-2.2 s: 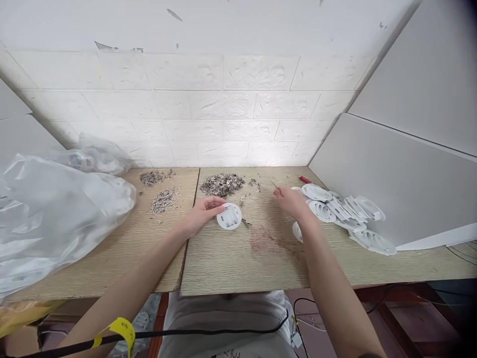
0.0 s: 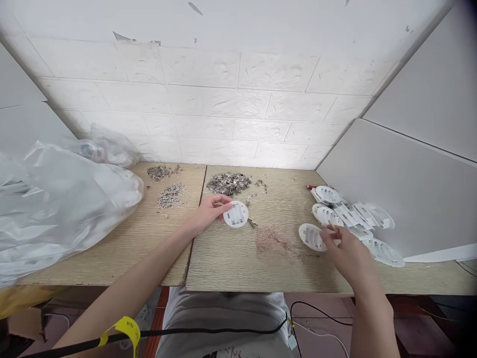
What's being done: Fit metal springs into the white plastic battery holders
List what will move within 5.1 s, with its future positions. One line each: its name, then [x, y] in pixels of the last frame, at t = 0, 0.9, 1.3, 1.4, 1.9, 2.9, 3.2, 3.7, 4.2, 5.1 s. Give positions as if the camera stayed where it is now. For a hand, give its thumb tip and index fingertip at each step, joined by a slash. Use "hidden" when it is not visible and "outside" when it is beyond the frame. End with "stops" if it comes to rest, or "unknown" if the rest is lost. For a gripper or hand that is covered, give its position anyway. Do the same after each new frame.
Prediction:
round white plastic battery holder: [236, 214] [232, 229] [234, 225] stops
thin wooden stick: [329, 231] [262, 217] [275, 222] [288, 225] [354, 248] [312, 202] [298, 202] [315, 226] [324, 208] hidden
round white plastic battery holder: [313, 237] [248, 229] [261, 233] [271, 235] [329, 255] [333, 255] stops
round white plastic battery holder: [326, 216] [326, 216] [326, 216] [326, 216] [326, 216] [326, 216] [302, 225] [307, 229] stops
round white plastic battery holder: hidden hidden hidden hidden hidden [314, 207] [293, 206] [289, 211] stops
round white plastic battery holder: hidden hidden hidden hidden hidden hidden hidden [309, 209] [305, 204] [294, 197]
left hand: [236, 204]/[234, 205] [243, 219]/[239, 219] [241, 213]/[237, 214] stops
right hand: [323, 231]/[324, 228] [253, 221]/[251, 218] [269, 231]/[269, 225] [279, 233]/[279, 229] [335, 250]/[337, 251] [317, 202]/[309, 198] [299, 200]/[288, 200] [307, 226]/[303, 226] [317, 208]/[320, 202] [334, 193]/[333, 189]

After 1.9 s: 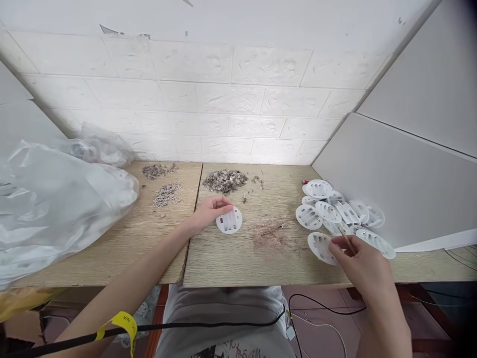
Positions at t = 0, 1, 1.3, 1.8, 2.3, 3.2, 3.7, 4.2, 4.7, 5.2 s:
thin wooden stick: [347, 240] [307, 197] [293, 198] [309, 220] [319, 202] hidden hidden [348, 195] [406, 202] [355, 221]
round white plastic battery holder: [309, 217] [309, 217] [297, 220] [302, 224] stops
round white plastic battery holder: hidden [309, 201] [287, 201] stops
round white plastic battery holder: hidden hidden hidden [303, 204] [300, 199] [288, 191] stops
round white plastic battery holder: [318, 188] [318, 188] [318, 188] [318, 188] [318, 188] [315, 189] [303, 187] stops
right hand: [328, 243]/[331, 244] [311, 196]/[304, 193] [293, 195]/[284, 195] [302, 220]/[298, 220] [311, 202]/[314, 197] [328, 187]/[327, 184] [323, 207]/[316, 206] [340, 194]/[331, 191] [395, 202]/[379, 200] [346, 218]/[343, 218]

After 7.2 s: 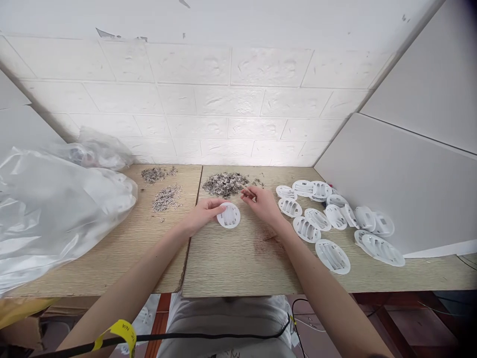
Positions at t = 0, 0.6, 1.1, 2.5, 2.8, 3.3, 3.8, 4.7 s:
thin wooden stick: [247, 194] [243, 197] [240, 194] [243, 203] [243, 204] [242, 204] [242, 204] [241, 213]
left hand: [231, 206]/[233, 205] [229, 205]/[231, 203] [229, 204]/[231, 201] [227, 204]/[224, 208] [227, 202]/[227, 203] stops
right hand: [244, 197]/[242, 198] [234, 202]/[230, 201] [232, 202]/[231, 202] [235, 200]/[231, 204] [229, 202]/[229, 200] [229, 202]/[227, 200] stops

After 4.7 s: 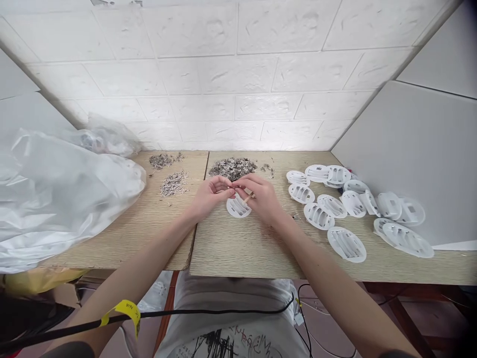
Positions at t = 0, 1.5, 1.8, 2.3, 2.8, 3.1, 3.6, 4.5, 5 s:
thin wooden stick: [247, 198] [248, 204] [249, 205] [251, 203] [249, 205] [250, 203] [248, 204] [250, 213] [250, 207]
left hand: [237, 191]/[233, 187] [235, 191]/[234, 189] [239, 195]/[233, 189] [236, 188]/[233, 194] [233, 185]/[233, 197] [236, 189]/[237, 187] [233, 189]/[233, 189] [234, 195]/[227, 202] [237, 189]/[235, 194]

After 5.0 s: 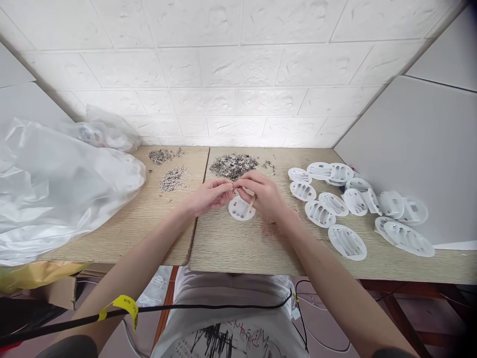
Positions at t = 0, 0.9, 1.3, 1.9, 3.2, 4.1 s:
left hand: [238, 185]/[236, 190] [233, 189]/[232, 197] [237, 187]/[237, 184] [235, 187]/[231, 196] [235, 187]/[233, 185] [237, 185]/[237, 181]

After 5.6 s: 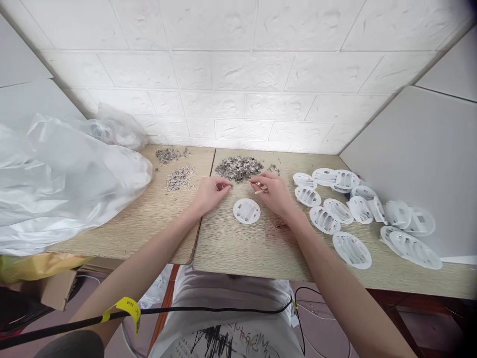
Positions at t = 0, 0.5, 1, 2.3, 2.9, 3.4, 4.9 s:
round white plastic battery holder: [247, 211] [247, 210] [242, 192] [239, 197] [239, 195] [239, 199] [242, 184]
thin wooden stick: [260, 192] [269, 184] hidden hidden hidden hidden [275, 180]
left hand: [231, 187]/[233, 187] [244, 200]/[243, 200] [242, 184]/[233, 187] [246, 187]/[242, 188] [242, 182]/[242, 187] [244, 189]/[243, 190] [239, 180]/[245, 179]
right hand: [253, 183]/[247, 183] [251, 184]/[247, 181] [250, 183]/[248, 180] [241, 185]/[243, 184] [244, 185]/[244, 187] [242, 189]/[246, 187] [282, 157]/[264, 178]

